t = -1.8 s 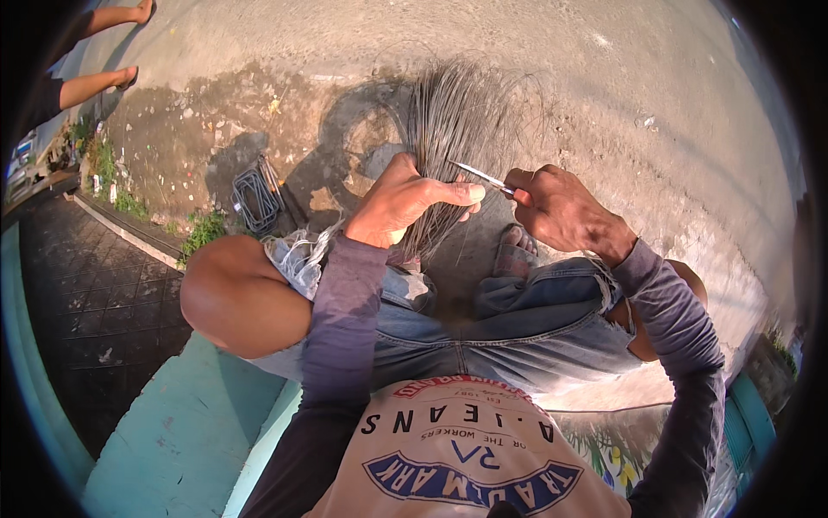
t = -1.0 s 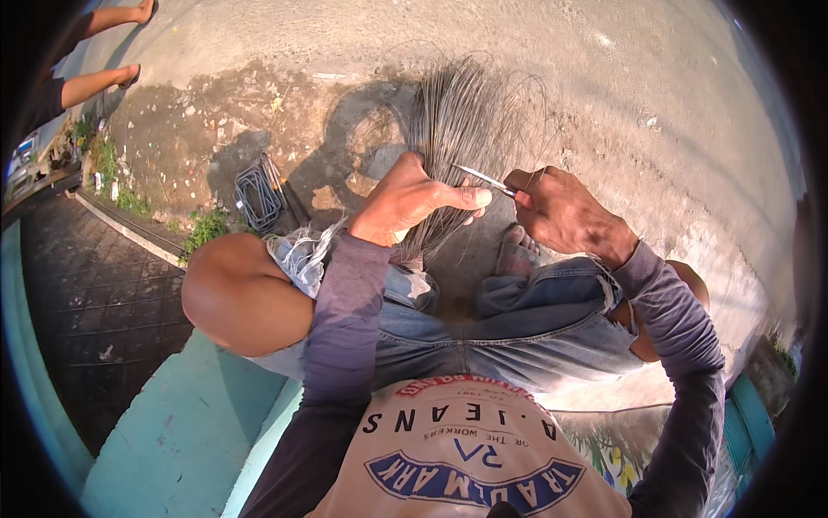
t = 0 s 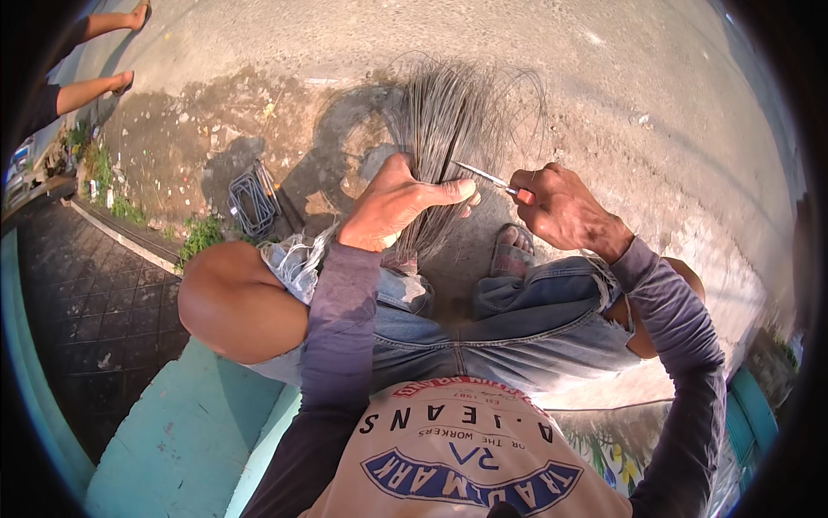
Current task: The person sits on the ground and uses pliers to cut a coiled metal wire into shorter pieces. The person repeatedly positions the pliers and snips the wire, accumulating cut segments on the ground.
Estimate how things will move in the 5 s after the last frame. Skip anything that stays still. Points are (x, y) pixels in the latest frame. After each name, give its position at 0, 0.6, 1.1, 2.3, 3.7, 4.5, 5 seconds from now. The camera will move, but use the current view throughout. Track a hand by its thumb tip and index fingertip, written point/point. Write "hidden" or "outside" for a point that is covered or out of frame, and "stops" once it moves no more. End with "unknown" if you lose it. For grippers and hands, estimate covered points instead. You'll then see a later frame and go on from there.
coil of thin gray metal wire: (436, 149) (438, 153) (443, 155) (445, 154) (447, 149) (458, 155) (471, 156)
red-handled cutting pliers: (508, 189) (503, 186) (505, 194) (500, 196) (511, 194) (485, 194) (486, 191)
left hand: (474, 186)/(472, 184) (469, 190)/(469, 180) (473, 199)/(469, 192) (480, 202)/(476, 195) (473, 184)/(473, 182) (471, 198)/(477, 180) (470, 199)/(477, 179)
right hand: (529, 210)/(533, 205) (523, 200)/(530, 198) (522, 210)/(526, 207) (515, 215)/(526, 215) (527, 209)/(531, 208) (502, 212)/(500, 204) (498, 211)/(503, 205)

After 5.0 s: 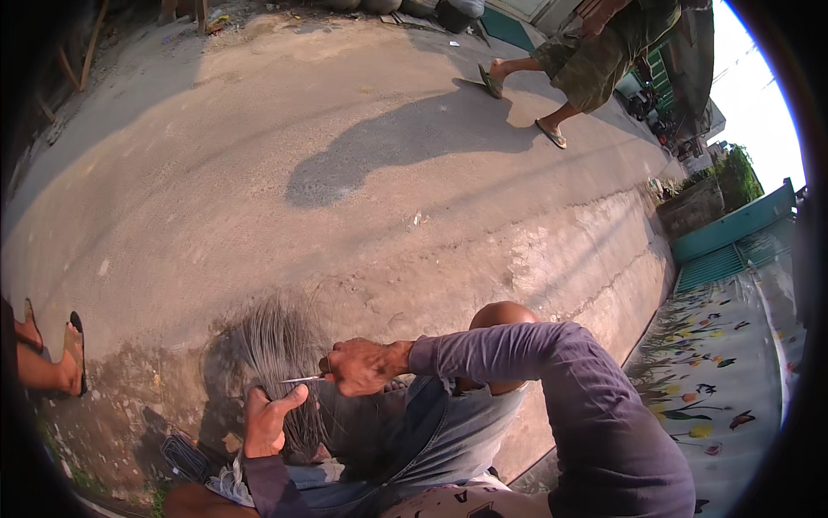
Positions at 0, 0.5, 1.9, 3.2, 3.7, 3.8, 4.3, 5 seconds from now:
coil of thin gray metal wire: (287, 365) (280, 373) (274, 370) stops
right hand: (336, 385)/(340, 377) (345, 379)/(350, 376) (340, 376)/(342, 369) (347, 376)/(344, 368) stops

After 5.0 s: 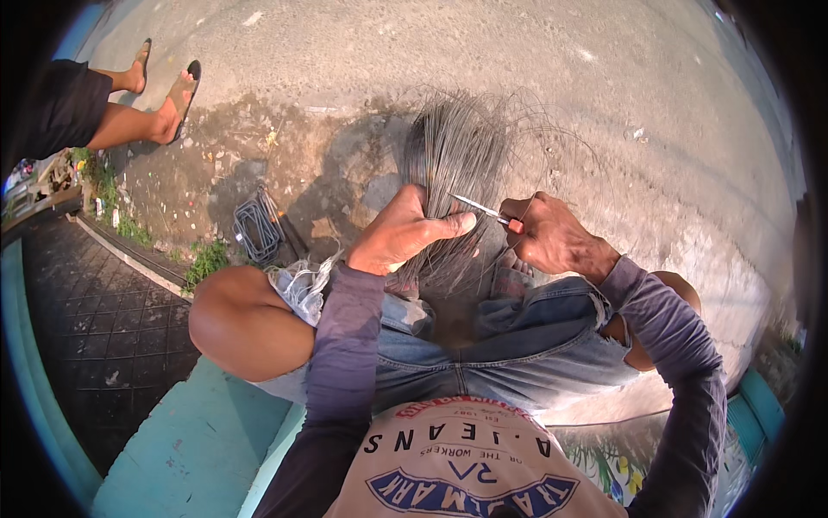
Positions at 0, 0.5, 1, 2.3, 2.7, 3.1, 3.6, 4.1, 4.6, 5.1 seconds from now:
right hand: (517, 235)/(517, 230) (512, 232)/(512, 226) (523, 236)/(525, 232) (527, 238)/(535, 233) (525, 233)/(530, 229) (520, 233)/(524, 234) (516, 236)/(518, 235) (515, 239)/(517, 237) (514, 240)/(516, 237) (516, 235)/(524, 237)

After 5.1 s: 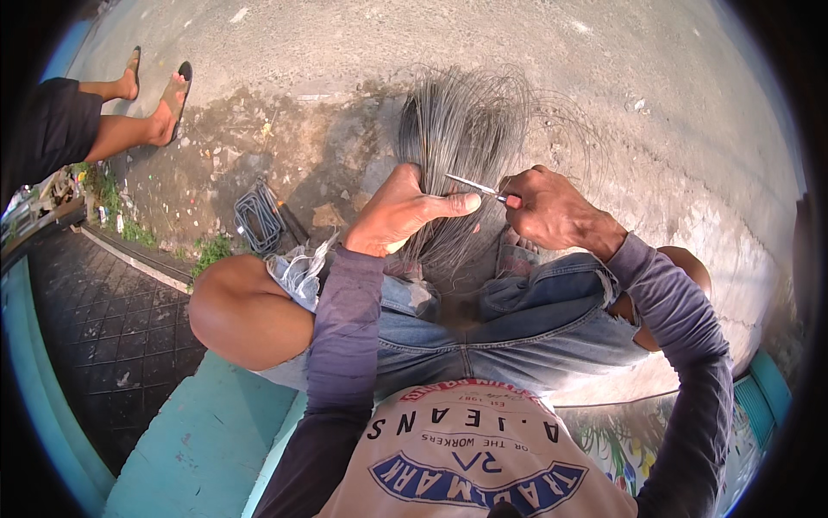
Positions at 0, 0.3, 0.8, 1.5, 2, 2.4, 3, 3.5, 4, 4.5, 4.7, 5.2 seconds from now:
red-handled cutting pliers: (501, 196) (508, 195) (502, 196) (504, 201) (499, 200) (501, 199) (507, 198) (514, 190) (516, 183) (510, 183) stops
left hand: (480, 202)/(476, 194) (469, 193)/(464, 188) (471, 195)/(471, 188) (476, 202)/(478, 190) (479, 203)/(475, 194) (480, 204)/(479, 188) (476, 201)/(472, 193) (468, 183)/(465, 183) (475, 184)/(453, 187) (479, 189)/(464, 184) (479, 191)/(466, 184) (483, 192)/(473, 185)
right hand: (517, 210)/(525, 212) (523, 208)/(528, 210) (521, 210)/(519, 210) (515, 212)/(520, 216) (515, 218)/(518, 211) (515, 215)/(522, 214) (521, 210)/(529, 213) (521, 205)/(524, 207) (523, 198)/(531, 196) (523, 203)/(532, 199) (521, 207)/(530, 204) (508, 204)/(510, 198)

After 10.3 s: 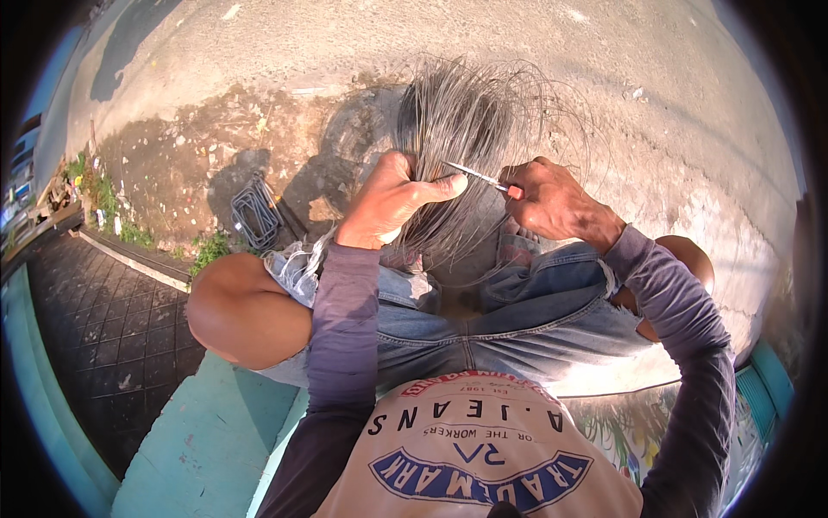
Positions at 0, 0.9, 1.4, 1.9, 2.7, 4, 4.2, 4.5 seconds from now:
left hand: (461, 184)/(464, 162) (473, 189)/(474, 175) (478, 196)/(477, 181) (476, 191)/(474, 175) (466, 176)/(464, 175) (470, 189)/(472, 177) stops
right hand: (514, 196)/(528, 205) (518, 211)/(526, 209) (516, 216)/(524, 209) (509, 207)/(523, 207) (511, 192)/(522, 193) (513, 212)/(525, 205) (516, 215)/(527, 210) (520, 210)/(521, 201)

